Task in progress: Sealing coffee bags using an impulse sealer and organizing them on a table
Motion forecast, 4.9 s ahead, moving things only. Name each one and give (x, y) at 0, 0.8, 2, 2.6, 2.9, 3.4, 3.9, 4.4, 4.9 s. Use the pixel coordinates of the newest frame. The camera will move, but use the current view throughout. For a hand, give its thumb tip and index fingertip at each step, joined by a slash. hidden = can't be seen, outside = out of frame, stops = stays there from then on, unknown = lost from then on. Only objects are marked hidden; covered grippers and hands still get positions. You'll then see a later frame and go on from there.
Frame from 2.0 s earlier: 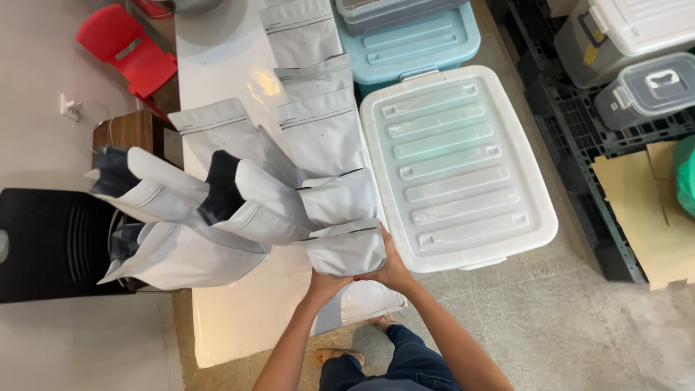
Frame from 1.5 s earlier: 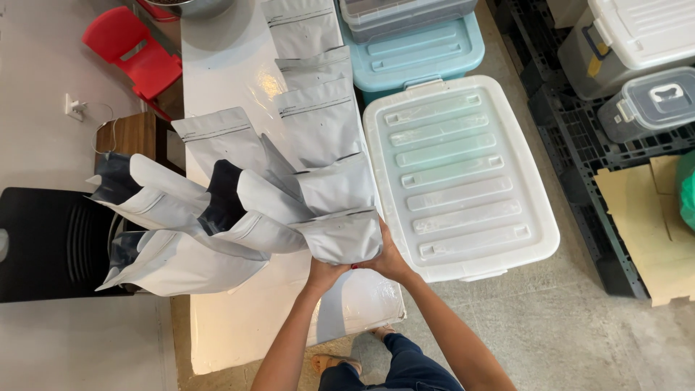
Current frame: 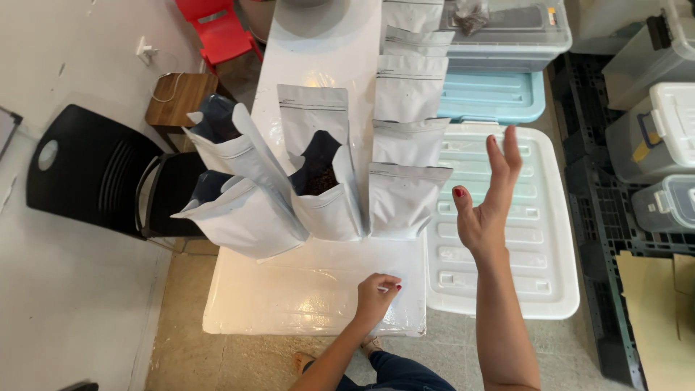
white coffee bag: (328, 195) (314, 226) (342, 295) (362, 299) (360, 289) (359, 306) (356, 313) (329, 293) (319, 298)
left hand: (398, 287)/(401, 282) (289, 237)/(284, 215) (300, 274)/(320, 256) (347, 324)/(339, 312) (329, 306)/(329, 316) (356, 306)/(343, 286) (347, 308)/(342, 306) (374, 343)/(330, 300) (302, 315)/(306, 313)
right hand: (460, 188)/(491, 139) (328, 240)/(331, 251) (371, 313)/(378, 296) (378, 309)/(380, 295) (390, 282)/(391, 285) (365, 300)/(361, 286) (366, 305)/(367, 308) (351, 316)/(360, 328) (344, 290)/(343, 267)

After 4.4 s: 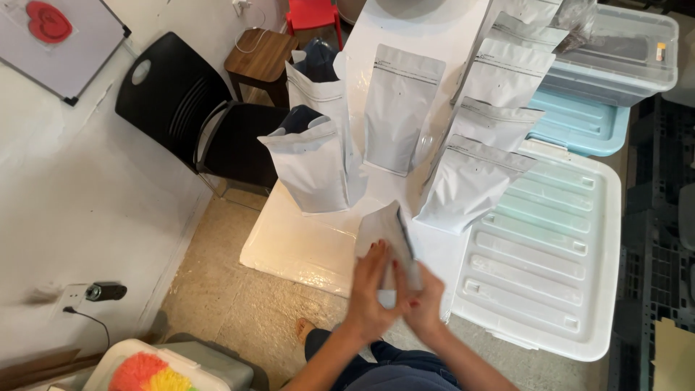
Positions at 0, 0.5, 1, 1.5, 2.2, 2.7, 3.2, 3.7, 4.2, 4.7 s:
white coffee bag: (386, 244) (366, 252) (366, 265) (314, 299) outside outside outside outside outside outside
left hand: (418, 300)/(387, 248) (346, 263)/(349, 263) (360, 272)/(354, 260) (287, 294)/(288, 293) outside outside outside outside outside outside
right hand: (401, 270)/(405, 285) (393, 250)/(398, 229) (391, 266)/(403, 225) (325, 266)/(315, 278) outside outside outside outside outside outside

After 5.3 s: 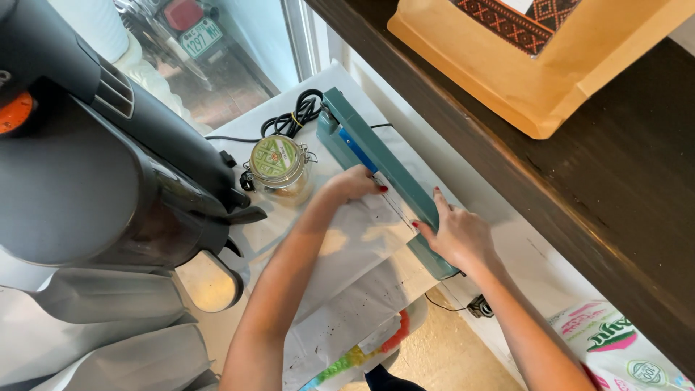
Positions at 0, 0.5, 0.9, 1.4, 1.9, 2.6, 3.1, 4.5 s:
white coffee bag: (356, 237) (355, 237) (354, 243) (336, 235) (376, 277) (364, 238) (365, 236) (359, 239)
teal impulse sealer: (387, 176) (386, 175) (392, 174) (407, 178) (407, 178) (407, 178) (407, 178) (385, 177)
left hand: (391, 193)/(383, 185) (391, 196)/(385, 187) (382, 203)/(374, 188) (318, 198)/(303, 200) (368, 275)/(353, 225) (384, 177)/(376, 185) (383, 178)/(376, 184) (384, 186)/(377, 188)
right hand: (418, 226)/(438, 195) (419, 226)/(438, 196) (431, 212)/(450, 184) (317, 297)/(348, 244) (394, 291)/(396, 264) (412, 216)/(404, 223) (405, 218)/(400, 232) (415, 228)/(439, 193)

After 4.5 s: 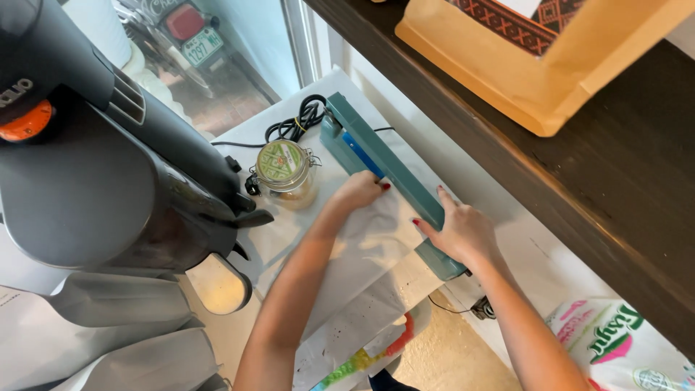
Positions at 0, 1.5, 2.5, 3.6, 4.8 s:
white coffee bag: (364, 239) (386, 330) outside hidden outside
left hand: (388, 186)/(380, 188) (406, 256)/(391, 252) outside outside outside
right hand: (420, 225)/(442, 192) (510, 236)/(494, 212) outside outside outside

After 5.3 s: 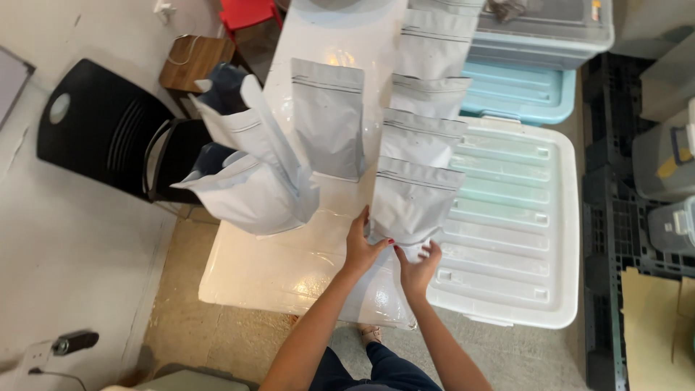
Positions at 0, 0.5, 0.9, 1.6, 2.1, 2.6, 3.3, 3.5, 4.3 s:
white coffee bag: (241, 193) (241, 193) (241, 193) (226, 194) (232, 204) (243, 221) (251, 224) (254, 217) (270, 220)
left hand: (392, 239)/(366, 206) (295, 254)/(295, 253) (291, 257)/(295, 257) (216, 191)/(215, 173) (230, 192)/(218, 196) (216, 231)/(218, 240) (213, 230)/(239, 210) (235, 272)/(241, 254) (236, 228)/(223, 219)
right hand: (396, 247)/(433, 240) (326, 232)/(330, 222) (311, 242)/(311, 236) (231, 189)/(226, 153) (242, 193)/(245, 189) (278, 224)/(278, 231) (269, 245)/(292, 228) (329, 207)/(338, 193) (306, 220)/(304, 214)

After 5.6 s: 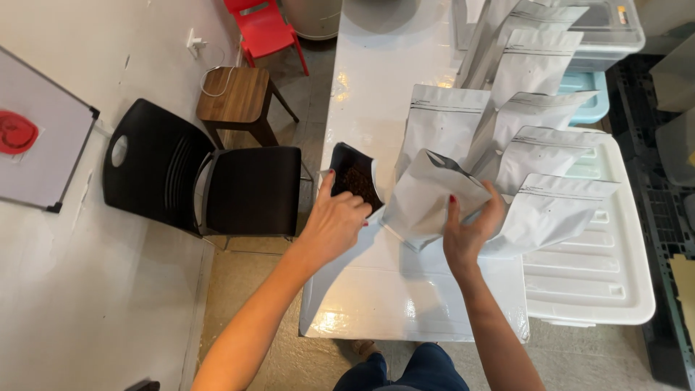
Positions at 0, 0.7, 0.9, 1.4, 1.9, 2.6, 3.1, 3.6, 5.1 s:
white coffee bag: (354, 187) (342, 260) (346, 268) (356, 286) (356, 286) (374, 285) (379, 290) (386, 314) outside
left hand: (367, 219)/(363, 217) (335, 271)/(326, 283) (333, 273)/(326, 284) (308, 241)/(327, 222) (347, 304)/(333, 277) (346, 284)/(344, 290) (366, 277)/(361, 261) (398, 316)/(382, 298) (384, 328)/(380, 327)
right hand: (455, 195)/(489, 184) (378, 268)/(376, 269) (392, 255)/(390, 255) (379, 308)/(388, 288) (446, 244)/(443, 243) (414, 271)/(408, 270) (409, 273)/(412, 276) (382, 257)/(392, 224) (402, 334)/(381, 303)

